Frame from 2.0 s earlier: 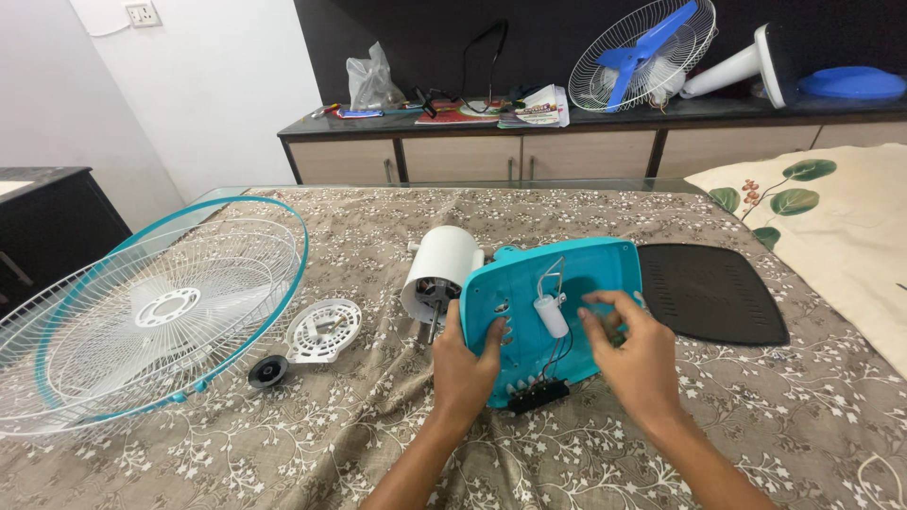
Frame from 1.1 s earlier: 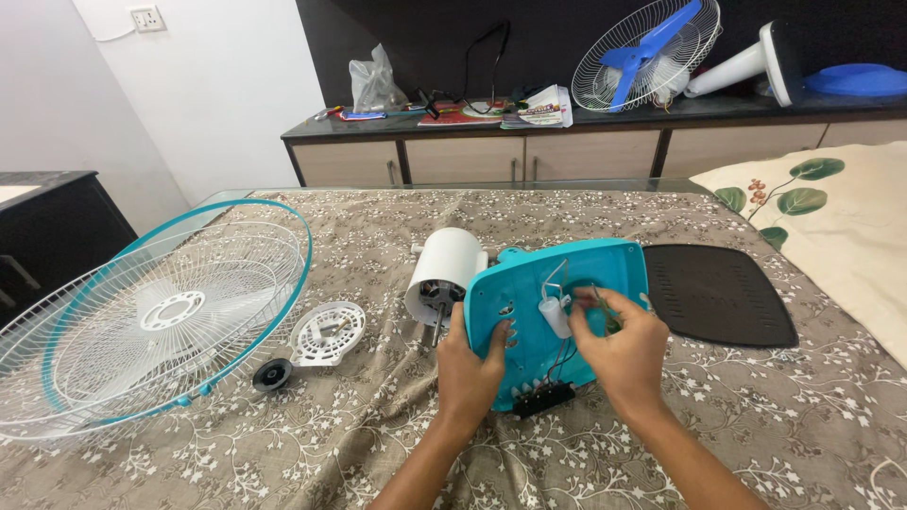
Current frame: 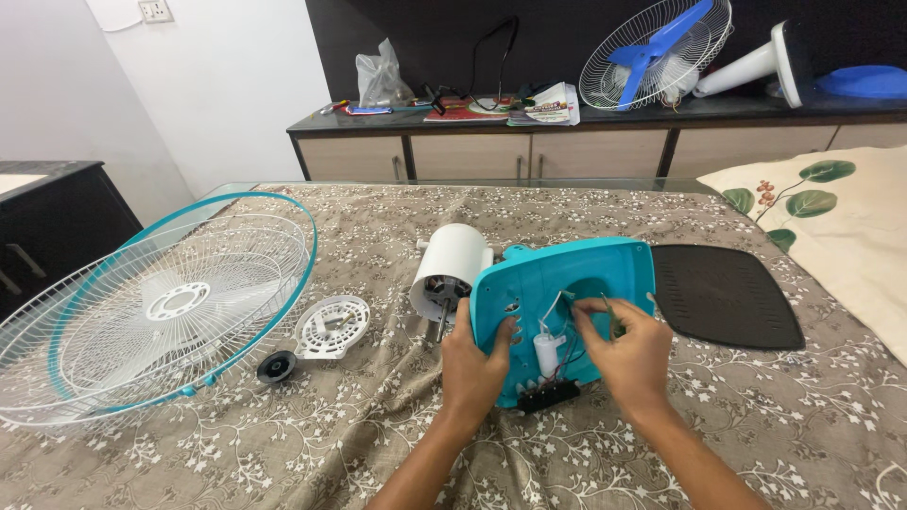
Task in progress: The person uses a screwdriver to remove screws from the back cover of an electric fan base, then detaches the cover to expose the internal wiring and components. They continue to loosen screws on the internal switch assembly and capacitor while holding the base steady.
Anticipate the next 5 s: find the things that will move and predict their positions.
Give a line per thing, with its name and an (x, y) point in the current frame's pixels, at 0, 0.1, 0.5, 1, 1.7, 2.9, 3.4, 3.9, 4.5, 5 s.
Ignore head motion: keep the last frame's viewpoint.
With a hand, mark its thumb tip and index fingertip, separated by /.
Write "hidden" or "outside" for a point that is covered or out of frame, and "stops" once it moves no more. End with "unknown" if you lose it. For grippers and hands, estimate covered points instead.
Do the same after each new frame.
green-handled screwdriver: (615, 319) (624, 322) (632, 348) (596, 370) (666, 353) (784, 330) (687, 381) hidden hidden hidden
right hand: (578, 315)/(583, 304) (591, 317)/(594, 308) (604, 360)/(601, 349) (584, 387)/(571, 369) (644, 377)/(638, 363) (762, 339)/(776, 333) (673, 393)/(687, 369) (659, 365)/(668, 350) (622, 386)/(629, 342) (624, 390)/(628, 348)

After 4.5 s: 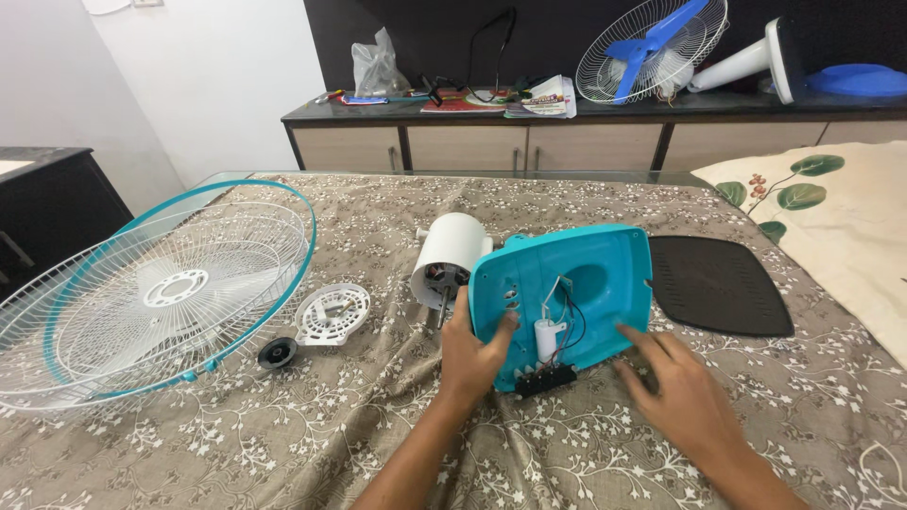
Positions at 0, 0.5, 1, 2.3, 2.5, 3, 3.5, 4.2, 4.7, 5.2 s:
white cylindrical capacitor: (546, 339) (546, 339) (546, 339) (556, 348) (558, 350) (541, 358) (529, 364) hidden hidden hidden
left hand: (511, 316)/(496, 293) (511, 321)/(498, 297) (517, 329)/(497, 305) (557, 331)/(559, 304) (558, 333)/(553, 320) (542, 334)/(550, 301) (529, 335)/(544, 302) (545, 338)/(569, 310) (532, 324)/(542, 309) (561, 342)/(568, 322)
right hand: (616, 370)/(623, 327) (618, 374)/(622, 333) (597, 339)/(599, 323) (566, 340)/(571, 326) (574, 341)/(575, 327) (580, 341)/(580, 318) (560, 342)/(567, 300) (599, 324)/(591, 307) (632, 308)/(630, 295) (583, 338)/(580, 319)

